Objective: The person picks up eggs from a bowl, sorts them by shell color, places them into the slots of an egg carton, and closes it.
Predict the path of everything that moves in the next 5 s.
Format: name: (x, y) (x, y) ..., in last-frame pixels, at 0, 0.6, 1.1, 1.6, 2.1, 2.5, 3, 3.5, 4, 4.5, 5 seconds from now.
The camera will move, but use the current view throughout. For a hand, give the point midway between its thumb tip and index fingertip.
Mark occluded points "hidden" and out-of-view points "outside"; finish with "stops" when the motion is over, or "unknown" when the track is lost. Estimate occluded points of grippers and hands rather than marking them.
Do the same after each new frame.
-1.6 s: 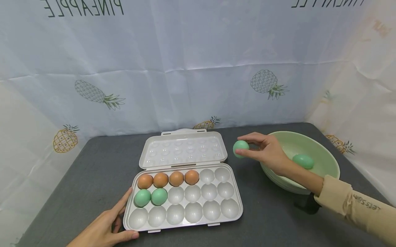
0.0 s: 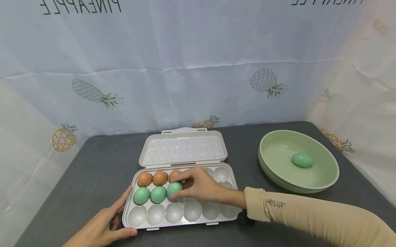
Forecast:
green egg: (302, 160) (302, 160) (302, 160) (302, 160) (302, 160) (302, 160) (302, 160) (302, 160) (302, 160) (299, 159) (284, 161)
right hand: (168, 194) (168, 200) (169, 199) (169, 197) (189, 170) (222, 155) (265, 144) (290, 146) (298, 155) (295, 160) (281, 162)

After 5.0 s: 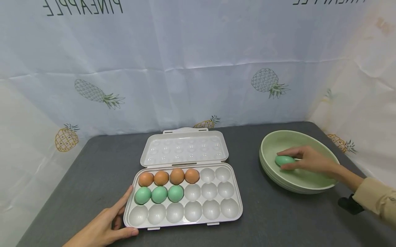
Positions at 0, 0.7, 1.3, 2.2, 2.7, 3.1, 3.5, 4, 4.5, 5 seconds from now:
green egg: (285, 161) (273, 157) (271, 138) (210, 160) (196, 175) (192, 189) stops
left hand: (132, 211) (132, 211) (131, 211) (131, 211) (131, 211) (131, 211) (131, 211) (131, 212) (132, 212) (131, 198)
right hand: (282, 162) (273, 156) (269, 137) (205, 162) (191, 178) (186, 191) (186, 197) (188, 196) (224, 160) (228, 160)

